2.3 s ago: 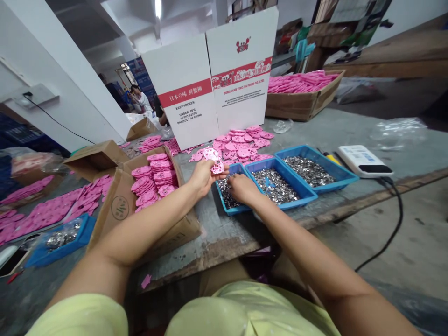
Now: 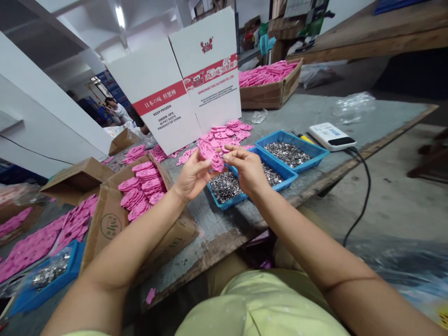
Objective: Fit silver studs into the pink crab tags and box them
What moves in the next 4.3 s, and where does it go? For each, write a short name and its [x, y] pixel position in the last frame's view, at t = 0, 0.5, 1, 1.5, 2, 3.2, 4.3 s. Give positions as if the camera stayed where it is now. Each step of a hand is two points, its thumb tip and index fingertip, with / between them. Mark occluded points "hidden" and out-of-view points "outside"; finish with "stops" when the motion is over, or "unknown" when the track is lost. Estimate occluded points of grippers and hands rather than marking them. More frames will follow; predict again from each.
pink crab tag: [211, 155] [210, 157] [210, 157] [210, 160] [210, 162] [209, 167] [217, 164]
left hand: [216, 159]/[212, 144] [220, 170]/[211, 147] [222, 171]/[210, 148] [210, 163]/[210, 142] [215, 169]/[210, 148] [212, 170]/[215, 161] [222, 175]/[221, 163]
right hand: [221, 157]/[225, 161] [217, 160]/[222, 166] [213, 158]/[222, 166] [222, 155]/[226, 158] [246, 153]/[249, 152] [249, 162]/[254, 164] [221, 165]/[224, 169]

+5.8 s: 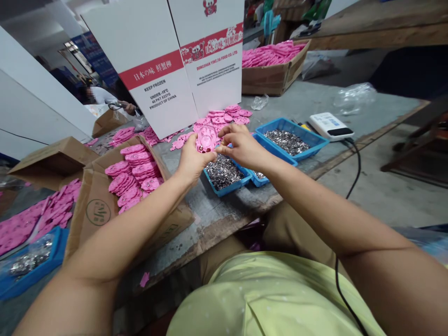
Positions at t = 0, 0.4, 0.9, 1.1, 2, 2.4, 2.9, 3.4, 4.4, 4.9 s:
left hand: [218, 156]/[207, 139] [215, 153]/[203, 138] [216, 154]/[206, 137] [218, 157]/[212, 136] [220, 157]/[215, 135] [221, 158]/[217, 135] [219, 145]/[211, 138] [215, 149]/[210, 138] stops
right hand: [213, 150]/[222, 153] [213, 147]/[221, 150] [214, 145]/[218, 149] [218, 141]/[221, 144] [215, 145]/[219, 147] [214, 145]/[219, 144] [282, 135]/[281, 133] [285, 139]/[285, 138] [286, 137]/[282, 136] [287, 131]/[282, 130]

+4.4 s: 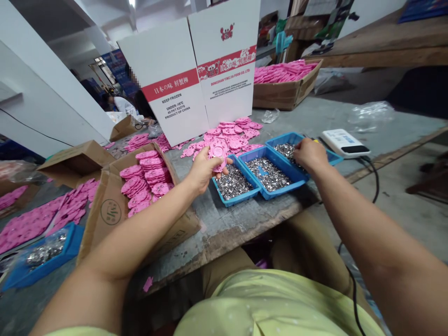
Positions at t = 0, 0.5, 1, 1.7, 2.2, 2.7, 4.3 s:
left hand: [226, 161]/[220, 151] [225, 162]/[221, 151] [227, 163]/[222, 152] [229, 161]/[220, 155] [231, 163]/[218, 150] [220, 151]/[220, 147] [218, 150]/[222, 147]
right hand: [298, 151]/[294, 150] [299, 145]/[294, 143] [244, 152]/[251, 150] [227, 159]/[218, 157] [222, 160]/[229, 161] [226, 153]/[232, 158] [297, 151]/[296, 151]

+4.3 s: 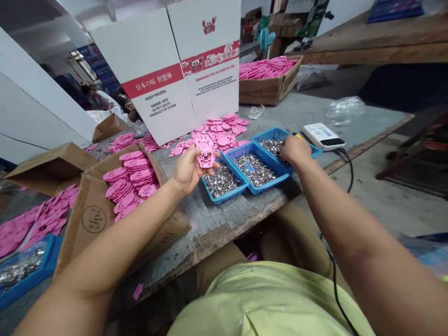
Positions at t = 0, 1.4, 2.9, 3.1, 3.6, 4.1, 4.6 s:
pink crab tag: [204, 150] [196, 147] [202, 149] [202, 150] [200, 149] [198, 150] [130, 133]
left hand: [202, 149]/[206, 146] [216, 155]/[200, 147] [205, 158]/[206, 130] [206, 158]/[206, 130] [205, 157]/[206, 129] [198, 154]/[201, 138] [132, 138]/[127, 129]
right hand: [280, 147]/[279, 146] [207, 153]/[211, 153] [212, 151]/[218, 156] [212, 152]/[218, 157] [210, 152]/[216, 152] [219, 162]/[220, 161] [216, 186]/[218, 189]

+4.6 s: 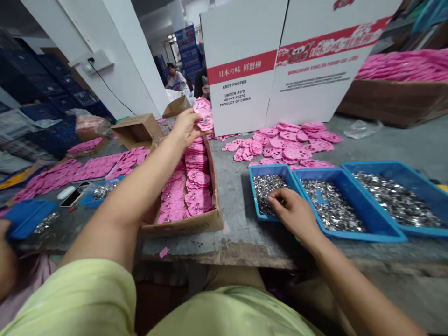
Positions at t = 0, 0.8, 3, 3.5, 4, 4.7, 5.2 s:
pink crab tag: [203, 114] [176, 147] hidden hidden hidden hidden hidden
pile of loose pink crab tags: [283, 145] [283, 145] [263, 139] [258, 148] [250, 153] [249, 149] [250, 146]
blue tray of silver studs: [273, 191] [273, 191] [260, 199] [258, 197] [260, 200] [271, 212] [278, 216]
left hand: [203, 119]/[202, 109] [172, 143]/[173, 142] [249, 162]/[247, 166] [251, 172]/[250, 172] [249, 176]/[251, 173] [244, 180]/[262, 184] [259, 185]/[279, 188]
right hand: [269, 197]/[269, 201] [267, 197]/[268, 202] [253, 144]/[262, 152] [290, 129]/[308, 122] [262, 140]/[269, 133] [271, 160]/[269, 158] [277, 170]/[275, 163]

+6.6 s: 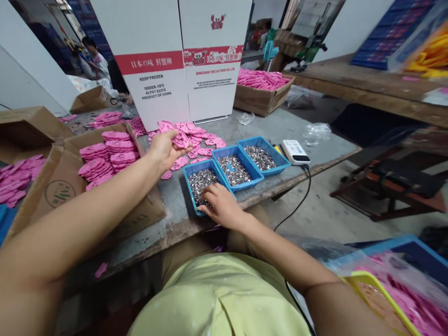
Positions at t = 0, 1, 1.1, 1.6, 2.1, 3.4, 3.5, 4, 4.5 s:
pink crab tag: [181, 140] [184, 150] [184, 149] [189, 152] [189, 151] [191, 140] [192, 140] [192, 144] [192, 145]
left hand: [178, 134]/[177, 132] [185, 145]/[192, 142] [185, 146]/[193, 141] [191, 153]/[198, 147] [205, 163]/[195, 152] [204, 149]/[199, 124] [205, 154]/[197, 128] [208, 158]/[194, 135] [208, 158]/[197, 137]
right hand: [197, 203]/[201, 201] [215, 185]/[216, 189] [213, 185]/[214, 189] [206, 173]/[211, 173] [201, 156]/[207, 160] [205, 150]/[211, 156] [203, 149]/[208, 155] [201, 147]/[203, 155] [200, 147]/[204, 156]

